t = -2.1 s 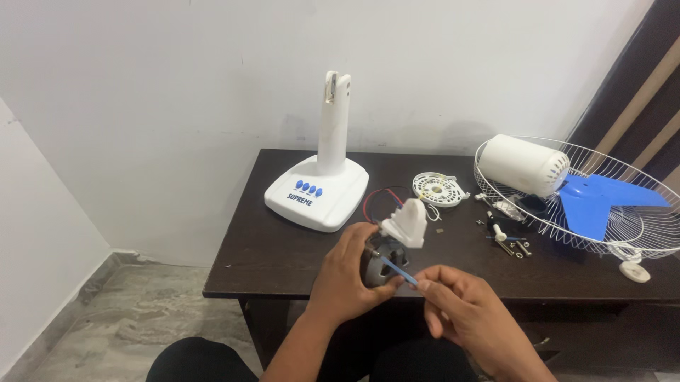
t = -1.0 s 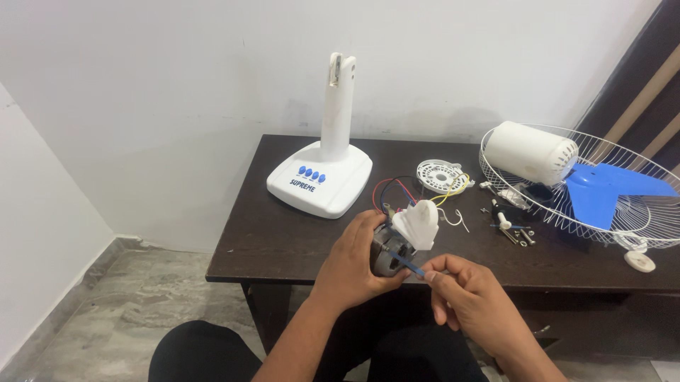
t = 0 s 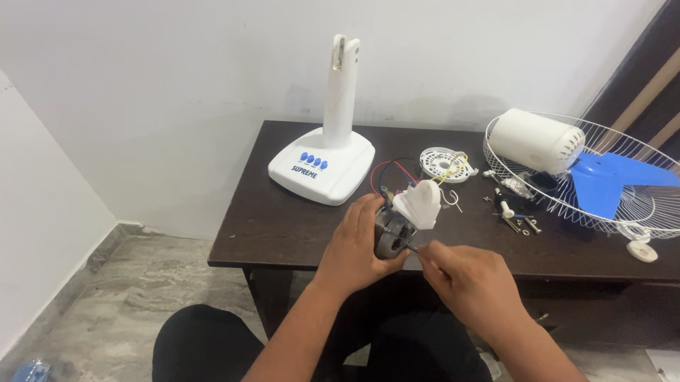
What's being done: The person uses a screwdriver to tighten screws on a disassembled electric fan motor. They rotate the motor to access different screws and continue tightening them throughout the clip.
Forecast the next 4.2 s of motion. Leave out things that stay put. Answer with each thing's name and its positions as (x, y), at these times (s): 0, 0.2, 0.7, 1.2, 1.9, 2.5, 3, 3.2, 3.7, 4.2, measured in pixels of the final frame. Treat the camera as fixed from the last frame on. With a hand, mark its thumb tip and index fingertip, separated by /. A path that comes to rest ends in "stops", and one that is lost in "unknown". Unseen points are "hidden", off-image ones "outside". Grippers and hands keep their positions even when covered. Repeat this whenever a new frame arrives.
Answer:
grey fan motor with white bracket: (395, 228) (396, 226) (396, 217) (396, 208) stops
screwdriver with blue shaft: (418, 250) (418, 245) (424, 225) (426, 215) (419, 214) (422, 215) (426, 217) (421, 215) stops
left hand: (406, 255)/(379, 198) (409, 252)/(378, 197) (416, 246)/(370, 194) (403, 239)/(374, 186) (403, 235)/(381, 184) (405, 233)/(374, 179) (404, 234)/(377, 182) stops
right hand: (419, 259)/(425, 251) (425, 251)/(426, 240) (430, 225)/(427, 226) (434, 210)/(428, 217) (428, 220)/(421, 207) (427, 213)/(428, 214) (437, 211)/(429, 218) (430, 213)/(427, 222) (432, 210)/(423, 216) (430, 215)/(427, 212)

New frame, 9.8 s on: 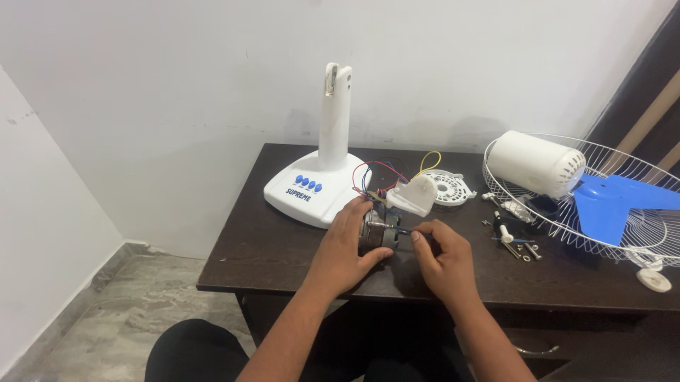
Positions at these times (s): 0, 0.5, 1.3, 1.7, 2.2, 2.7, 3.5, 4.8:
screwdriver with blue shaft: (409, 232) (407, 232) (408, 232) (409, 232) (412, 233) (413, 234) (409, 232) (428, 227)
right hand: (415, 235)/(416, 232) (416, 235)/(410, 230) (415, 237)/(410, 222) (418, 236)/(417, 231) (420, 232)/(417, 233) (425, 227)/(416, 239) (417, 235)/(415, 238) (438, 227)/(435, 222)

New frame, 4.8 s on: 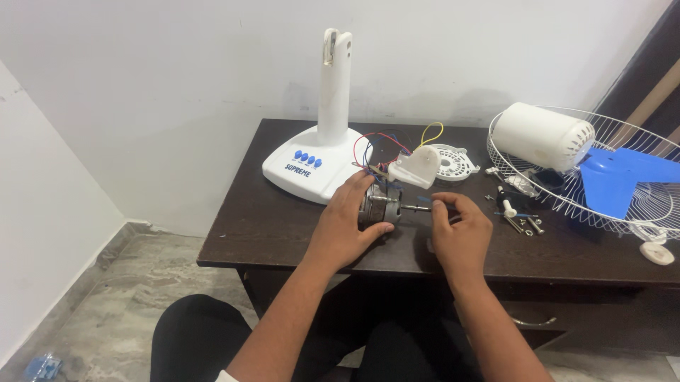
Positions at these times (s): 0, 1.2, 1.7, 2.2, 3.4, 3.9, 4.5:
right hand: (439, 202)/(437, 197) (400, 204)/(402, 196) (396, 208)/(401, 196) (398, 210)/(397, 198) (392, 221)/(397, 210) (387, 221)/(393, 206) (391, 219)/(394, 203)

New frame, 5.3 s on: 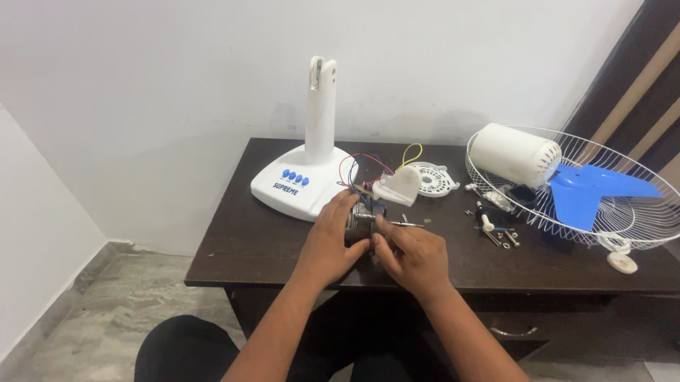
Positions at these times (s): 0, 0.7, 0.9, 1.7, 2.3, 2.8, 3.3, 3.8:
right hand: (373, 239)/(377, 218) (378, 238)/(382, 227) (379, 241)/(383, 215) (383, 226)/(384, 214) (384, 223)/(385, 217) (382, 225)/(381, 217) (385, 223)/(386, 216) (385, 221)/(387, 217)

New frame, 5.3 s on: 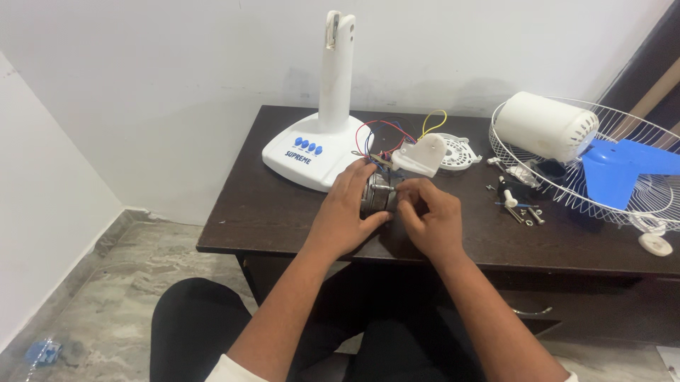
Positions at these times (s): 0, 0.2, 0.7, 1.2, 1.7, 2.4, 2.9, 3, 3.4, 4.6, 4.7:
screwdriver with blue shaft: hidden hidden hidden hidden hidden (430, 214) (427, 237) (426, 252) (443, 210) (434, 192) (435, 191)
right hand: (402, 196)/(402, 186) (401, 193)/(404, 183) (401, 193)/(404, 185) (401, 192)/(403, 183) (402, 193)/(401, 184) (453, 200)/(450, 191) (427, 272)/(432, 245) (429, 275)/(432, 256) (462, 215)/(455, 215) (447, 191)/(443, 194) (446, 190)/(441, 194)

